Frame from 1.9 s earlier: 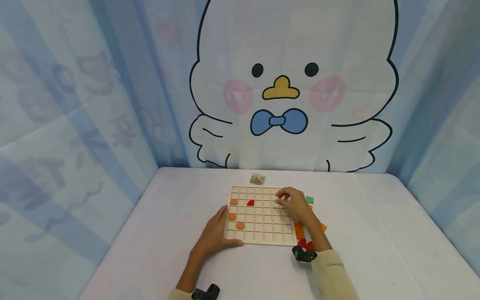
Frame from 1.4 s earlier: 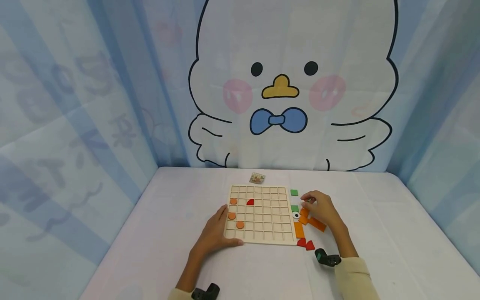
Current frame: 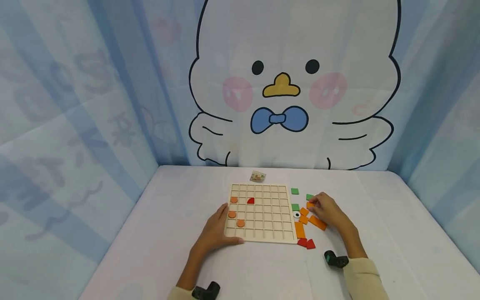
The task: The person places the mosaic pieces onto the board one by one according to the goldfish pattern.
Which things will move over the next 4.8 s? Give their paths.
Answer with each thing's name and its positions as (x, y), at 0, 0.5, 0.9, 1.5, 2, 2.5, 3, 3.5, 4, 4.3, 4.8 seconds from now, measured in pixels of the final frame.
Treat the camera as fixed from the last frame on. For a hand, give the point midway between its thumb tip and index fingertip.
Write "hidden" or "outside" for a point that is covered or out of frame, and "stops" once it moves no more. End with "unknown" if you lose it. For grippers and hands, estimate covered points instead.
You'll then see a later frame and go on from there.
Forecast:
orange square tile: (310, 205) (299, 203) (284, 202) (260, 206) (251, 206) stops
right hand: (310, 205) (299, 202) (284, 202) (260, 205) (250, 206) (250, 207) (250, 207) (253, 204) (271, 202) (288, 203) (300, 212)

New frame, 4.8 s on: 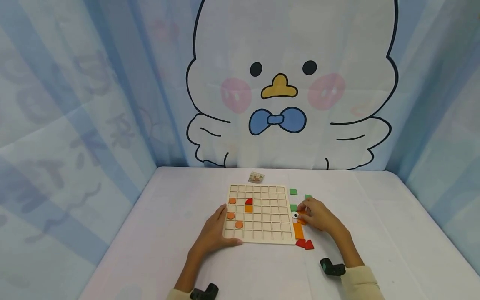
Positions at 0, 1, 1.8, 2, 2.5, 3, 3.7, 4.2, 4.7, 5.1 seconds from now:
white eye tile: (295, 216) (297, 216) (297, 215) (297, 216) (296, 213) (285, 214) (260, 214) (251, 216) stops
right hand: (298, 213) (298, 214) (296, 215) (297, 215) (297, 213) (285, 213) (261, 215) (251, 216) stops

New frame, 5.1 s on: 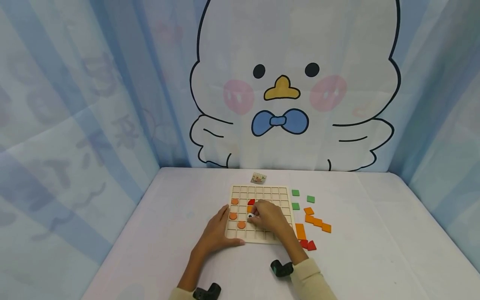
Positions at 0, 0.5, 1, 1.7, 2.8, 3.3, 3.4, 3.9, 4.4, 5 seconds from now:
red quarter-circle tile: (305, 243) (305, 243) (305, 243) (305, 243) (303, 242) (309, 233) (310, 234) (312, 232) stops
right hand: (252, 217) (252, 216) (252, 217) (272, 212) (303, 240) (308, 234) (309, 235) stops

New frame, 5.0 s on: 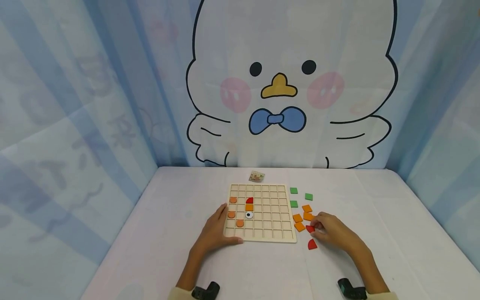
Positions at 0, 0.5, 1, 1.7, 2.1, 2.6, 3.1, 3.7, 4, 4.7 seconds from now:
red quarter-circle tile: (311, 228) (307, 224) (289, 221) (262, 222) (251, 223) stops
right hand: (310, 232) (308, 227) (291, 222) (263, 222) (253, 223) (252, 223) (252, 222) (252, 222) (254, 221) (285, 214)

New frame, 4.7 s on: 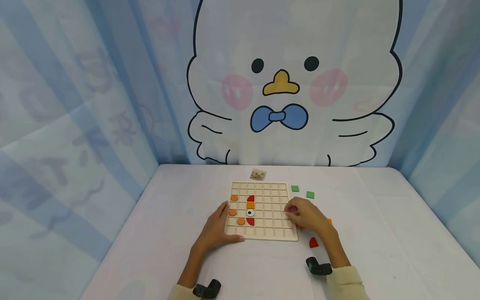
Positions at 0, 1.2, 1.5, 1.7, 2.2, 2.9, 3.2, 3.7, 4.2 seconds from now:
orange square tile: hidden (297, 215) (298, 214) (298, 212) (283, 207) (260, 206) stops
right hand: (287, 212) (298, 214) (299, 214) (299, 211) (283, 207) (261, 206) stops

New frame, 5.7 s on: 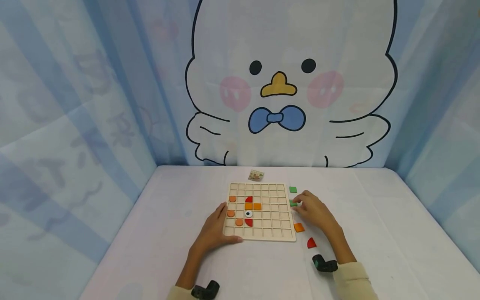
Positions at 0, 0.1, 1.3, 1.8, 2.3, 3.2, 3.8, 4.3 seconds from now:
orange square tile: hidden hidden (307, 215) (307, 216) (305, 213) (281, 210) (262, 213) (257, 214)
right hand: (294, 205) (297, 207) (304, 215) (305, 216) (304, 213) (280, 210) (261, 213) (257, 214)

